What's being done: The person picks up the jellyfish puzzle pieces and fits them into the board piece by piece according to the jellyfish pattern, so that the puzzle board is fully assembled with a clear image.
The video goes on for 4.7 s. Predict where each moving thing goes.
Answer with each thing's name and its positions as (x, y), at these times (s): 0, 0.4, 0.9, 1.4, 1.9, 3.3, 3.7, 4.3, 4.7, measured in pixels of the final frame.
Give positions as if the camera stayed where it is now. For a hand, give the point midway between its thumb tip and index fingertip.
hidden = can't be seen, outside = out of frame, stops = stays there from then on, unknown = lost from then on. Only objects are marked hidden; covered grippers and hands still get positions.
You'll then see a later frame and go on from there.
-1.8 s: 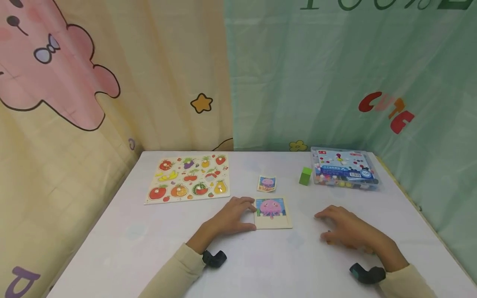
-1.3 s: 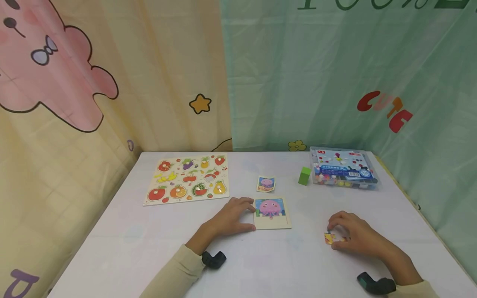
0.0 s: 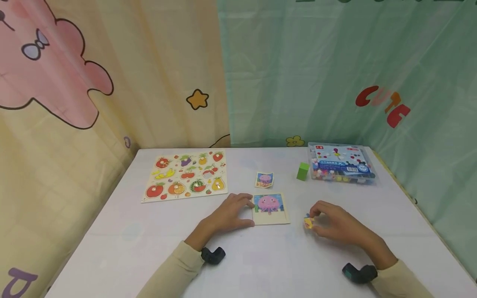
yellow corner jigsaw piece: (309, 222) (271, 210) (261, 216) stops
pink and orange jigsaw piece: hidden (349, 236) (349, 236) (349, 236) (349, 236) (349, 236) (347, 238) (346, 234) (325, 216)
right hand: (311, 225) (272, 213) (262, 218) (260, 216) (260, 216) (351, 239) (352, 242) (352, 237) (329, 217)

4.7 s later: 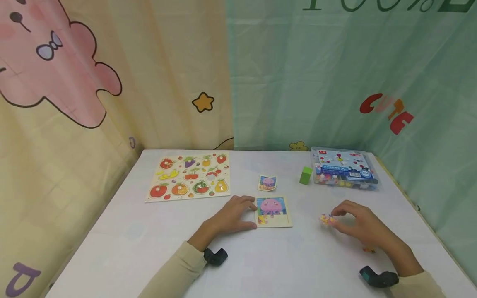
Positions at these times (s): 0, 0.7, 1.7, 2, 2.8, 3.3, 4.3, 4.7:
pink and orange jigsaw piece: (329, 219) (271, 218) stops
right hand: (331, 221) (276, 219) (271, 220) (271, 220) (270, 220) (270, 220) (294, 215) (359, 239)

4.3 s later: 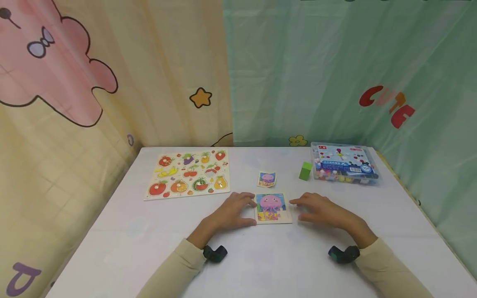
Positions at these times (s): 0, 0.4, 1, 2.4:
blue and yellow jigsaw piece: (368, 240) (368, 240) (367, 237) (283, 214)
right hand: (294, 212) (359, 235) (372, 244) (284, 216)

